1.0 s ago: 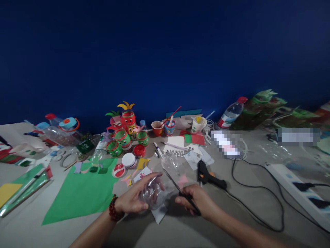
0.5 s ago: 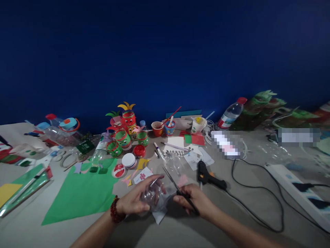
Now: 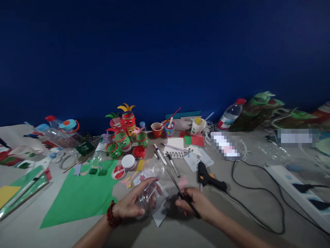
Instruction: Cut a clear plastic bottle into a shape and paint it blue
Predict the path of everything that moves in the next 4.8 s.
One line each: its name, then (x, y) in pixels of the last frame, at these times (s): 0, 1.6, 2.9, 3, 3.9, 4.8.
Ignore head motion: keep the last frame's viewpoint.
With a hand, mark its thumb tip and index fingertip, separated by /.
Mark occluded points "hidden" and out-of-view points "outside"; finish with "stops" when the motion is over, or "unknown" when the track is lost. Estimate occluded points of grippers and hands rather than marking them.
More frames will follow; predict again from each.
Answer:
black-handled scissors: (182, 195) (201, 184) (200, 181) (201, 181) (201, 191) (189, 188)
clear plastic bottle top section with neck: (150, 198) (184, 190) (183, 188) (184, 188) (165, 192) (163, 198)
clear plastic bottle bottom section: (157, 169) (158, 166) (152, 153) (152, 154) (154, 157) (154, 157)
left hand: (142, 215)/(157, 180) (158, 168)/(155, 149) (152, 154)/(152, 144) (152, 154)/(151, 142) (170, 208)/(164, 178) (169, 216)/(162, 182)
right hand: (174, 201)/(182, 206) (189, 187)/(185, 184) (186, 188)/(186, 191) (187, 187)/(187, 191) (189, 195)/(189, 192) (184, 202)/(195, 195)

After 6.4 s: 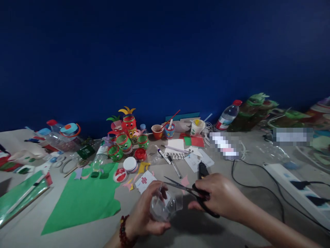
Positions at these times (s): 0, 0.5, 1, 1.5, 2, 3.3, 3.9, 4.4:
clear plastic bottle top section with neck: (166, 204) (167, 207) (170, 212) (170, 207) (169, 206) (169, 212) stops
left hand: (168, 233)/(163, 186) (169, 238)/(167, 190) outside/(170, 198) (172, 242)/(167, 189) (171, 241)/(168, 192) outside/(172, 198) outside/(172, 198) (161, 243)/(173, 199)
right hand: (188, 205)/(202, 200) (190, 207)/(204, 200) (191, 204)/(202, 198) (189, 215)/(197, 198) (187, 209)/(200, 199) (189, 211)/(204, 202) (188, 210)/(202, 201) (189, 207)/(202, 200)

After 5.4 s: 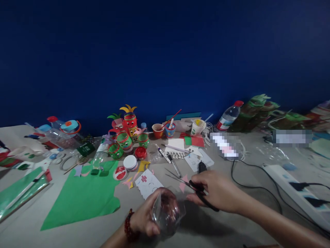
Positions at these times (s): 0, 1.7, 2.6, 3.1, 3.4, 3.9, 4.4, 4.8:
black-handled scissors: (191, 186) (185, 178) (192, 177) (188, 178) (197, 171) (195, 171) (183, 177) (185, 177)
clear plastic bottle top section with neck: (168, 213) hidden (173, 178) (174, 177) (169, 176) (165, 176) (156, 179) (159, 181)
right hand: (189, 195)/(199, 196) (172, 184)/(172, 167) (179, 177)/(182, 178) (177, 183)/(174, 172) (186, 171)/(183, 164) (183, 173)/(182, 167) (173, 188)/(170, 172) (180, 178)/(173, 171)

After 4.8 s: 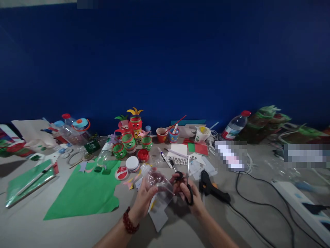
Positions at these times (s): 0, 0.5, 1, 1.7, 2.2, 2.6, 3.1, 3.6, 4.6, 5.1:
black-handled scissors: (186, 183) (202, 179) (203, 177) (192, 183) (188, 182) (204, 183) (189, 181) (189, 180) (193, 181) (192, 183)
clear plastic bottle top section with neck: (160, 185) (172, 179) (169, 177) (163, 175) (170, 192) (164, 180) (167, 180) (168, 181) (167, 183) (166, 186)
left hand: (157, 187)/(157, 170) (175, 191)/(171, 168) (168, 196)/(164, 168) (157, 174)/(163, 171) (164, 210)/(161, 169) (172, 192)/(169, 170) (172, 189)/(165, 166) (173, 190)/(164, 167) (172, 192)/(168, 170) (173, 198)/(169, 173)
right hand: (181, 183)/(174, 176) (194, 176)/(189, 172) (194, 174)/(191, 171) (184, 183)/(181, 179) (184, 187)/(190, 192) (192, 181)/(195, 183) (187, 187)/(196, 187) (188, 186)/(200, 190) (190, 185)/(204, 190) (189, 191)/(205, 191)

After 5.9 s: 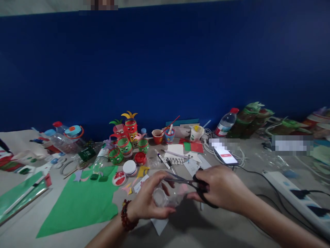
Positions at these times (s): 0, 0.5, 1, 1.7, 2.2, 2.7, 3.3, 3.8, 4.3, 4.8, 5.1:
black-handled scissors: (192, 183) (192, 182) (192, 186) (192, 184) (189, 190) (190, 187) (190, 181) (192, 182) (191, 185) (189, 186) (189, 186)
clear plastic bottle top section with neck: (167, 193) (166, 194) (170, 198) (167, 203) (169, 210) (165, 209) (169, 193) (167, 196) (169, 199) (170, 204) (170, 206)
left hand: (174, 212)/(172, 178) (170, 219)/(171, 178) (172, 228)/(175, 181) (162, 232)/(176, 191) (161, 231)/(181, 198) (153, 219)/(181, 198) (175, 216)/(172, 175) (165, 219)/(171, 183) (169, 229)/(176, 184) (167, 234)/(179, 189) (166, 230)/(179, 194)
right hand: (190, 190)/(203, 187) (188, 190)/(203, 187) (189, 193)/(203, 189) (189, 192)/(204, 189) (188, 202)/(201, 194) (188, 194)/(202, 193) (187, 191)/(202, 187) (188, 190)/(204, 188) (187, 194)/(202, 190) (187, 196)/(201, 191) (186, 197)/(201, 193)

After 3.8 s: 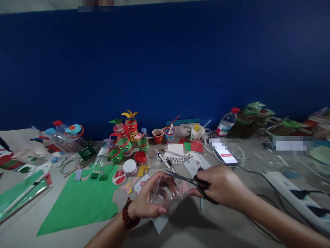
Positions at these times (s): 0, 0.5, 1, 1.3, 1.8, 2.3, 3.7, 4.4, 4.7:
black-handled scissors: (192, 181) (191, 184) (189, 186) (189, 186) (189, 187) (186, 186) (160, 176) (147, 176) (143, 167)
clear plastic bottle top section with neck: (167, 195) (169, 199) (171, 203) (170, 205) (169, 206) (168, 204) (137, 187) (129, 182) (127, 175)
left hand: (165, 218)/(172, 182) (169, 228)/(176, 184) (168, 234)/(180, 188) (166, 229)/(179, 194) (162, 218)/(181, 195) (162, 213)/(179, 196) (129, 187)/(147, 171) (118, 183)/(137, 167) (118, 172)/(134, 156)
right hand: (188, 190)/(204, 188) (187, 194)/(203, 190) (187, 195)/(201, 191) (186, 197)/(201, 192) (187, 196)/(200, 195) (184, 192)/(195, 192) (154, 182)/(161, 181) (161, 183)/(160, 183) (160, 183)/(157, 184)

